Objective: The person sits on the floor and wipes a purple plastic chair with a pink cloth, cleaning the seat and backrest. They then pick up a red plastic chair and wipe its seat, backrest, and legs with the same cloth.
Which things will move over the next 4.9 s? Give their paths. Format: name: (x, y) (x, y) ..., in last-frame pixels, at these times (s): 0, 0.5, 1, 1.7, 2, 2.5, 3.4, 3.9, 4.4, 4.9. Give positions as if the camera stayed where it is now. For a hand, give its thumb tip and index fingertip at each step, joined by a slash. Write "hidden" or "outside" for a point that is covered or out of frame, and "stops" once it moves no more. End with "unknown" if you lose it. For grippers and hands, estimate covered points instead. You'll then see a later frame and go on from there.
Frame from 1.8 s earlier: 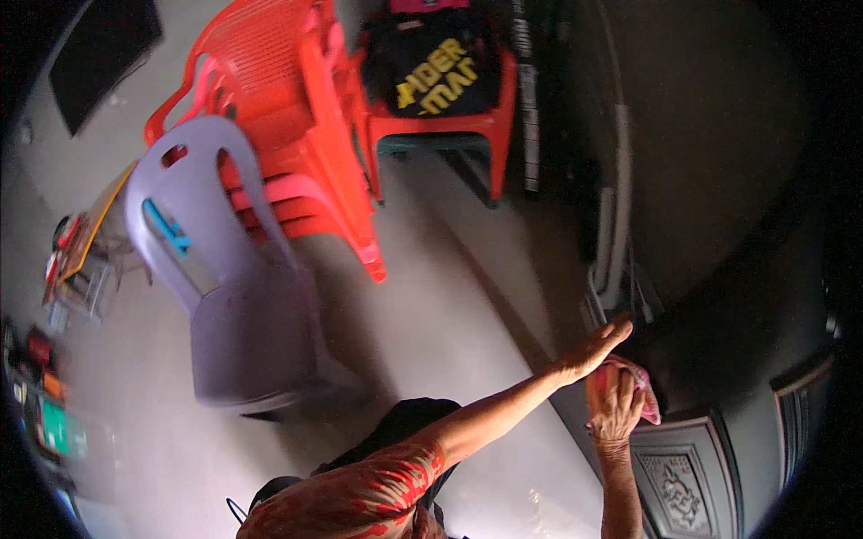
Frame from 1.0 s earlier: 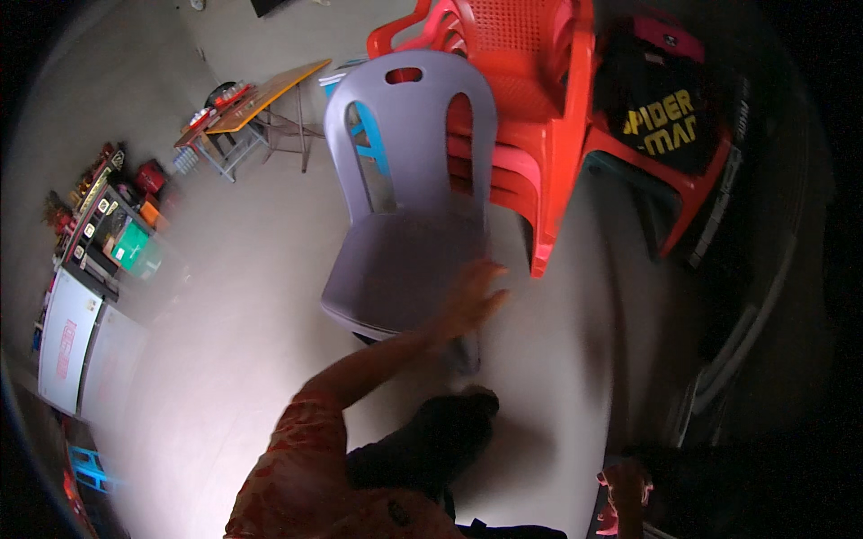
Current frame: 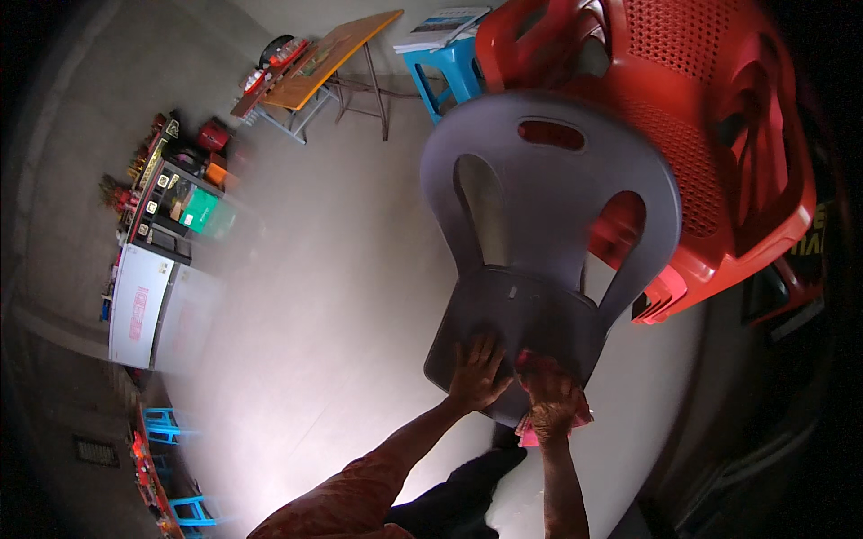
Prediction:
pink cloth: (550, 395) (566, 367) (494, 374) (497, 339) (550, 314) (470, 341) (534, 365) (484, 238) (514, 250) (502, 243)
purple plastic chair: (533, 269) (533, 269) (533, 269) (556, 252) (551, 248) (529, 262) (511, 268) (493, 278) (492, 277) (507, 273)
left hand: (510, 379)/(501, 344) (510, 387)/(503, 344) (427, 231)/(413, 197) (464, 142)/(481, 143) (456, 145)/(456, 162) (424, 154)/(418, 175) (396, 179)/(391, 199) (371, 198)/(370, 221) (360, 205)/(379, 221) (383, 142)/(433, 142)
right hand: (532, 385)/(534, 371) (557, 361)/(576, 342) (480, 377)/(500, 358) (485, 334)/(510, 313) (559, 307)/(588, 312) (456, 327)/(484, 324) (529, 347)/(562, 350) (458, 227)/(494, 225) (507, 238)/(536, 238) (503, 230)/(531, 231)

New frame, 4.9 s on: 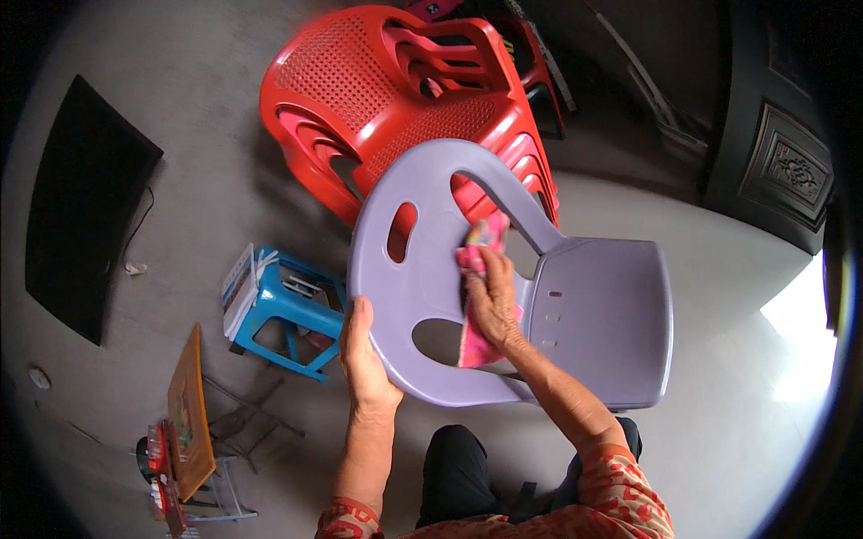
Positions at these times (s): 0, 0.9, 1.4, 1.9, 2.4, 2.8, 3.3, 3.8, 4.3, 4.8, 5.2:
pink cloth: (483, 280) (397, 240) (369, 311) (449, 196) (486, 203) (412, 214) (439, 351) (491, 379) (578, 427) (562, 353) (549, 319)
purple plastic chair: (510, 294) (517, 290) (512, 289) (508, 292) (515, 286) (514, 293) (507, 295) (506, 300) (516, 301) (503, 295) (492, 294)
left hand: (352, 298)/(373, 277) (350, 297)/(375, 271) (307, 323)/(367, 266) (392, 324)/(387, 288) (389, 320)/(386, 281) (381, 303)/(382, 269) (359, 290)/(387, 268) (354, 290)/(373, 268) (361, 295)/(377, 267) (435, 363)/(443, 353) (421, 367)/(430, 356)
right hand: (472, 276)/(480, 248) (390, 268)/(372, 230) (387, 355)/(357, 312) (426, 157)/(428, 133) (481, 163)/(477, 138) (411, 254)/(388, 214) (430, 389)/(421, 344) (466, 383)/(467, 350) (535, 388)/(530, 367) (538, 358)/(530, 343) (523, 307)/(522, 291)

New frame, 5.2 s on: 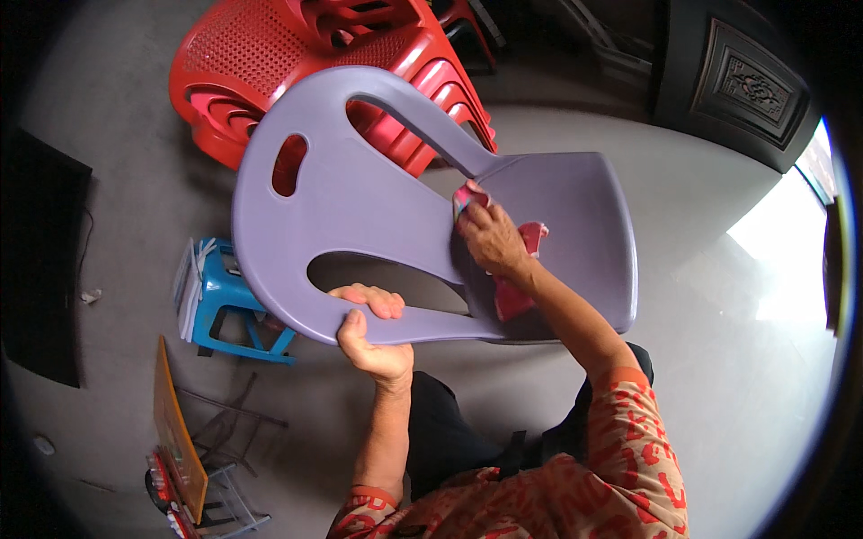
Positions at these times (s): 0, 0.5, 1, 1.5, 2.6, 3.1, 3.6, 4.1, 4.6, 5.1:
pink cloth: (502, 249) (562, 328) (578, 245) (609, 323) (595, 363) (622, 283) (559, 225) (571, 262) (599, 332) (593, 362)
purple plastic chair: (431, 229) (442, 243) (442, 244) (442, 247) (441, 244) (441, 245) (431, 250) (436, 250) (426, 247) (449, 253)
left hand: (351, 315)/(362, 301) (321, 321)/(339, 309) (315, 327)/(317, 302) (569, 365)/(556, 294) (555, 372)/(565, 305) (556, 374)/(568, 309) (557, 376)/(567, 314) (560, 373)/(551, 317) (552, 373)/(550, 308) (556, 372)/(554, 304)
right hand: (471, 240)/(466, 223) (532, 330)/(517, 320) (560, 216)/(556, 189) (599, 317)/(610, 280) (612, 336)/(629, 308) (611, 253)/(616, 225) (519, 197)/(514, 175) (544, 253)/(534, 237) (594, 321)/(611, 297) (608, 352)/(616, 340)

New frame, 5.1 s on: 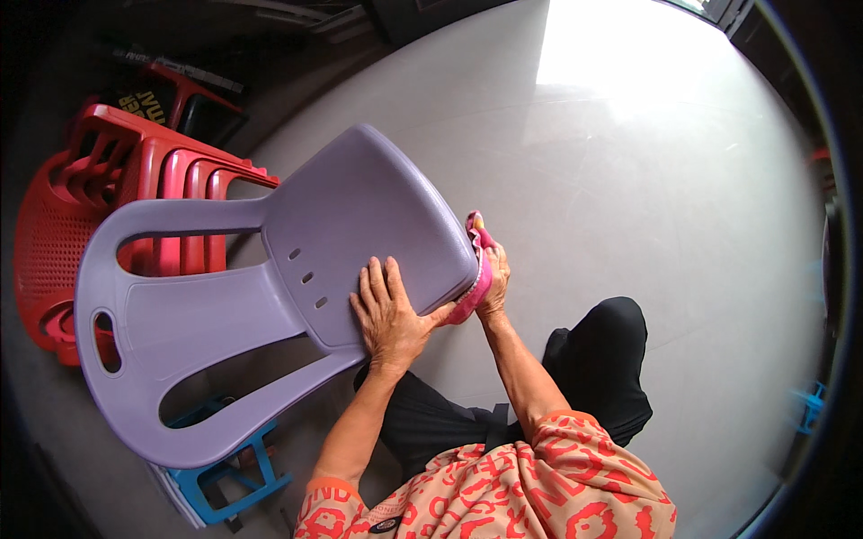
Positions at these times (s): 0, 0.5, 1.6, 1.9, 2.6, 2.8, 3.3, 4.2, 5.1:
pink cloth: (476, 269) (470, 285) (475, 306) (461, 190) (445, 227) (447, 225) (419, 182) (347, 251) (357, 293)
purple plastic chair: (276, 296) (287, 288) (292, 288) (288, 294) (288, 291) (283, 291) (273, 308) stops
left hand: (445, 306)/(389, 259) (433, 318)/(387, 263) (475, 337)/(412, 284) (477, 335)/(417, 278) (484, 339)/(422, 284) (486, 339)/(423, 281) (477, 331)/(423, 275) (482, 315)/(436, 268) (496, 338)/(476, 325)
right hand: (480, 251)/(479, 237) (476, 263)/(469, 258) (466, 255)/(465, 229) (462, 162)/(450, 142) (422, 205)/(421, 204) (425, 200)/(421, 202) (394, 154)/(382, 167) (314, 290)/(292, 278) (322, 319)/(304, 315)

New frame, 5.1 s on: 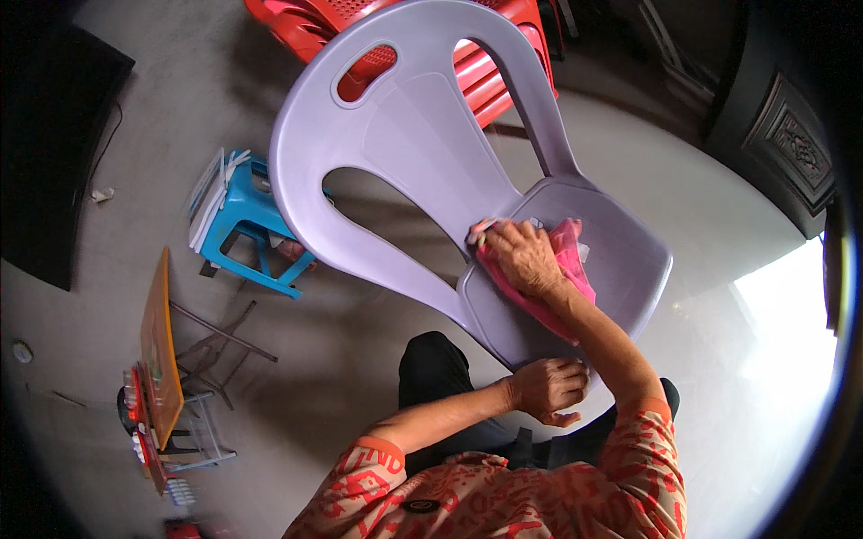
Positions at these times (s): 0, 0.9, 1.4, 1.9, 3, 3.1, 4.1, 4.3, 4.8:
pink cloth: (542, 269) (291, 160) (411, 140) (337, 159) (542, 256) (538, 256) (657, 264) (653, 267) (509, 280)
purple plastic chair: (479, 209) (471, 198) (473, 196) (472, 198) (471, 218) (471, 215) (488, 225) (476, 242) (334, 292)
left hand: (578, 414)/(581, 390) (317, 234)/(301, 216) (340, 227)/(344, 224) (327, 228)/(321, 219) (334, 220)/(340, 213) (336, 219)/(341, 208) (419, 254)/(423, 245) (389, 276)/(405, 277) (267, 341)/(285, 333)
right hand: (499, 253)/(491, 234) (288, 198)/(260, 162) (402, 87)/(422, 55) (325, 190)/(305, 147) (521, 224)/(526, 194) (515, 234)/(518, 204) (646, 227)/(633, 209) (636, 238)/(622, 214) (486, 248)/(475, 223)

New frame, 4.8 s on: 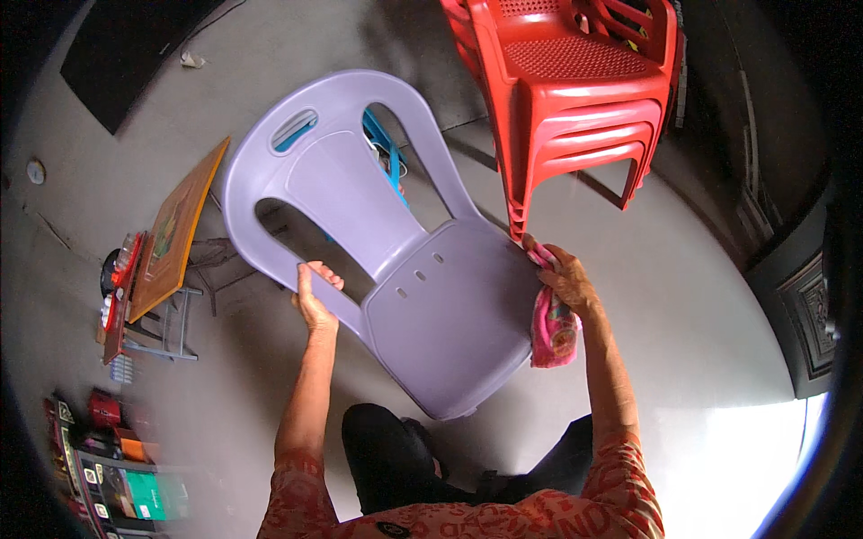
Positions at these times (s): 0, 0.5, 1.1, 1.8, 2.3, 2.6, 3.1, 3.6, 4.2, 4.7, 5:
pink cloth: (552, 313) (511, 295) (463, 328) (583, 285) (682, 81) (671, 82) (691, 38) hidden (776, 116) (757, 111) (738, 78)
purple plastic chair: (391, 249) (372, 242) (365, 266) (386, 253) stops
red plastic armchair: (566, 40) (566, 40) (566, 40) (566, 40) outside (582, 11) outside outside outside outside outside
left hand: (302, 265)/(322, 265) (290, 278)/(305, 276) (304, 299)/(307, 306) (405, 291)/(408, 305) (519, 48)/(504, 62) (537, 52)/(523, 53) outside outside outside (557, 20)/(554, 31) (544, 46)/(548, 72)
right hand: (545, 275)/(544, 248) (500, 262)/(501, 240) (432, 330)/(428, 312) (595, 267)/(603, 241) (685, 59)/(693, 63) (667, 59)/(678, 60) (689, 22)/(696, 24) unknown

